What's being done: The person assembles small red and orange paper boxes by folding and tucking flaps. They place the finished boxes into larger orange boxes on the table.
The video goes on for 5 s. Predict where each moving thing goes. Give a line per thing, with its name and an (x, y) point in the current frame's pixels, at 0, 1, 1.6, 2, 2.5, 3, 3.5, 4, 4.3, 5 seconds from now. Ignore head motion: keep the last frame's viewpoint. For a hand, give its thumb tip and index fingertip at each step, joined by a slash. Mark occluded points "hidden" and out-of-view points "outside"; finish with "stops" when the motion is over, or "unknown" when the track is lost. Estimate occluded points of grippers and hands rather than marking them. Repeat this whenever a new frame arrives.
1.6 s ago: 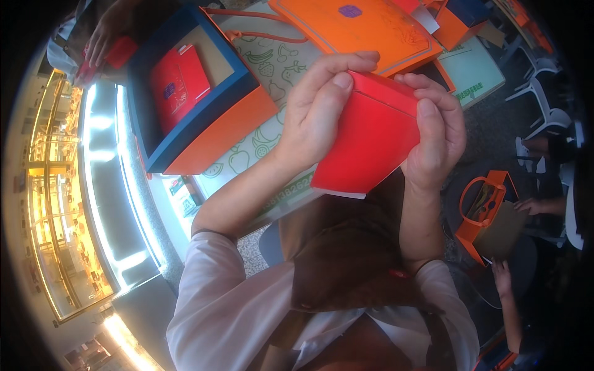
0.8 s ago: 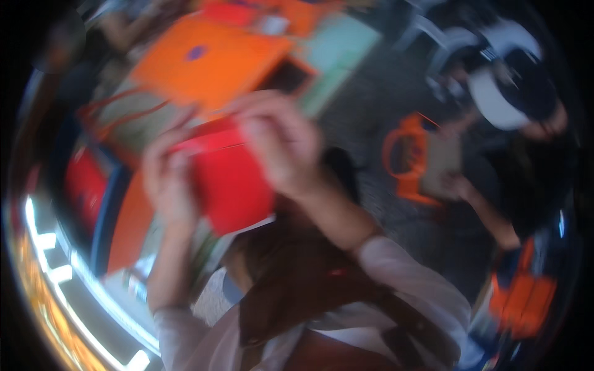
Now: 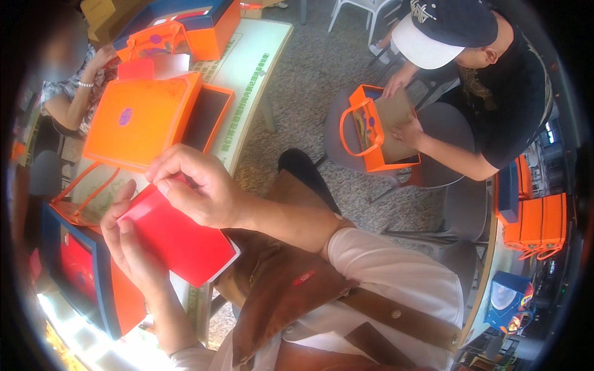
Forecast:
small red paper box: (178, 237) (220, 231) (235, 225) (230, 224) (236, 232) (219, 220) (235, 228) (235, 215) (238, 227) (243, 230)
left hand: (122, 220)/(126, 204) (183, 216)/(193, 199) (211, 215)/(210, 195) (205, 218)/(209, 197) (215, 226)/(222, 214) (179, 193)/(179, 181) (193, 202)/(197, 191) (210, 200)/(199, 184) (217, 203)/(212, 180) (236, 219)/(224, 189)
right hand: (166, 187)/(161, 185) (227, 182)/(218, 177) (243, 184)/(234, 179) (240, 188)/(231, 182) (242, 201)/(237, 196) (204, 171)/(201, 168) (217, 183)/(216, 180) (235, 162)/(232, 157) (253, 173)/(249, 167) (247, 186)/(230, 179)

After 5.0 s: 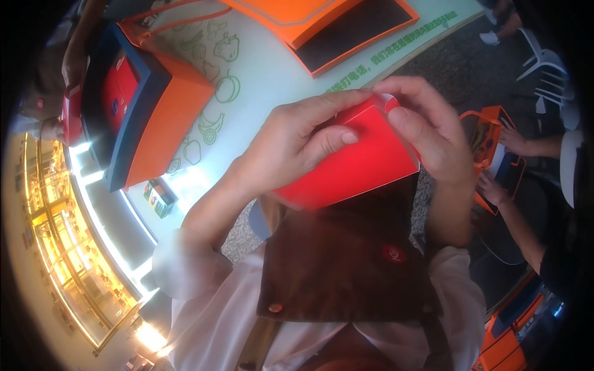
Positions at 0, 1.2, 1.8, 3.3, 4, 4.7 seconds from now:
small red paper box: (355, 156) (340, 167) (334, 138) stops
left hand: (358, 139)/(360, 96) (351, 129)/(349, 94) (323, 92)/(322, 70) (316, 92)/(314, 59) stops
right hand: (397, 114)/(381, 91) (380, 121)/(357, 85) (416, 105)/(391, 84) (419, 103)/(385, 79) (410, 116)/(395, 99) (385, 124)/(385, 95)

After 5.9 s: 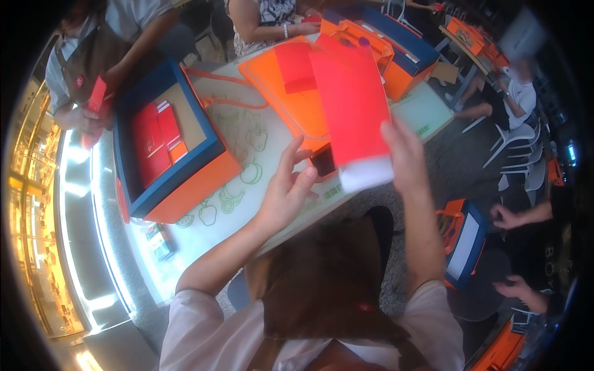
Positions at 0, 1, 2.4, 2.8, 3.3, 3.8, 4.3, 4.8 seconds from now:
small red paper box: (353, 111) (294, 48) stops
small red paper box with gold lettering: (156, 139) (156, 139) (156, 139) (156, 139) (156, 139) (154, 131) (158, 123) (154, 122)
left hand: (313, 167)/(298, 138) (336, 176)/(330, 162) (344, 171)/(337, 150) (339, 170)/(344, 163) (331, 167)/(339, 160) (339, 168)/(346, 160) (338, 169)/(344, 163) (343, 169)/(347, 161)
right hand: (387, 122)/(379, 111) (209, 120)/(207, 104) (170, 123)/(178, 110) (168, 124)/(178, 114) (166, 126)/(175, 116) (166, 134)/(174, 123) (166, 110)/(177, 96) (158, 110)/(167, 101)

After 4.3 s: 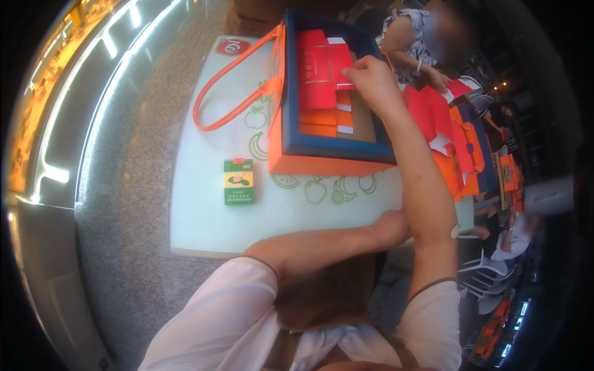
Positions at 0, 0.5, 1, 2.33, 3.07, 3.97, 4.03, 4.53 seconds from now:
small red paper box with gold lettering: (323, 69) (326, 65) (433, 73) (459, 238) (454, 240) (459, 251) stops
left hand: (421, 224)/(421, 221) (421, 225)/(419, 219) (415, 225)/(415, 210) (450, 238)/(448, 211) (443, 256)/(444, 233) (445, 257)/(450, 237) (446, 255)/(449, 240) (456, 230)/(450, 226)
right hand: (347, 71)/(357, 68) (347, 64)/(352, 64) (456, 105)/(451, 104) (440, 256)/(452, 248) (436, 261)/(456, 243) (450, 264)/(455, 250) (452, 264)/(456, 251) (456, 257)/(453, 246)

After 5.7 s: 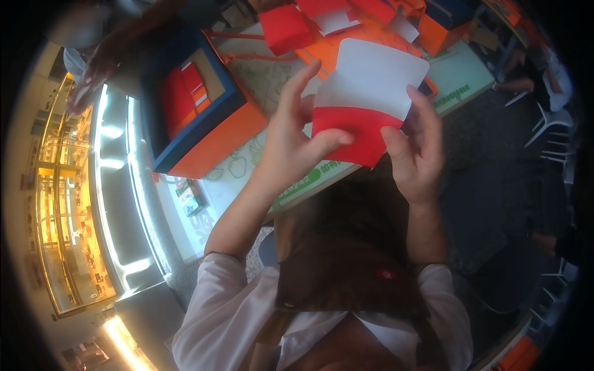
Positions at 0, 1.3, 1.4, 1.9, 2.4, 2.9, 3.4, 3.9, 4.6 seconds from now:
small red paper box with gold lettering: (360, 125) (371, 133) (371, 135) (361, 139) (362, 150) (361, 145) (367, 166) (357, 184) (354, 184)
left hand: (354, 138)/(325, 73) (358, 113)/(343, 117) (360, 113)/(344, 118) (343, 103)/(339, 108) (353, 125)/(340, 127) (340, 115)/(330, 116) (360, 132)/(340, 91) (350, 135)/(358, 125) (350, 144)/(364, 141)
right hand: (389, 131)/(406, 90) (407, 120)/(404, 115) (407, 122)/(403, 117) (388, 131)/(392, 115) (391, 126)/(395, 135) (417, 132)/(408, 104) (410, 113)/(412, 95) (385, 132)/(389, 127) (383, 142)/(380, 143)

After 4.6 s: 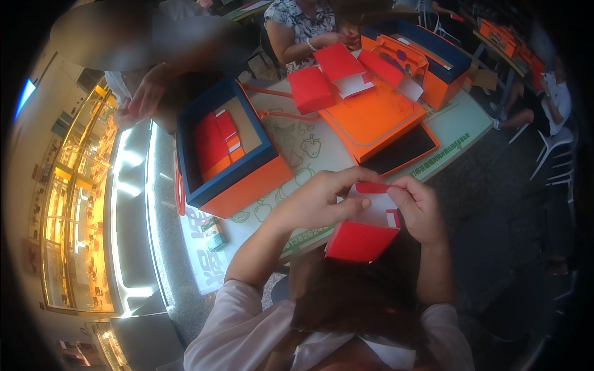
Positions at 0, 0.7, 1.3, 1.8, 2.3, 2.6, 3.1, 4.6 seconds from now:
small red paper box with gold lettering: (366, 228) (362, 226) (387, 171) (385, 170) (380, 169) (377, 177) (376, 177) (370, 172)
left hand: (363, 195)/(374, 192) (362, 187)/(364, 189) (386, 216)/(363, 138) (380, 204)/(359, 132) (378, 199)/(360, 129) (379, 200)/(368, 135) (378, 200)/(364, 136) (383, 203)/(356, 138)
right hand: (390, 192)/(388, 193) (383, 194)/(384, 191) (412, 164)/(410, 162) (405, 176)/(411, 156) (406, 179)/(404, 161) (392, 173)/(390, 162) (388, 174)/(386, 157) (398, 171)/(384, 154)

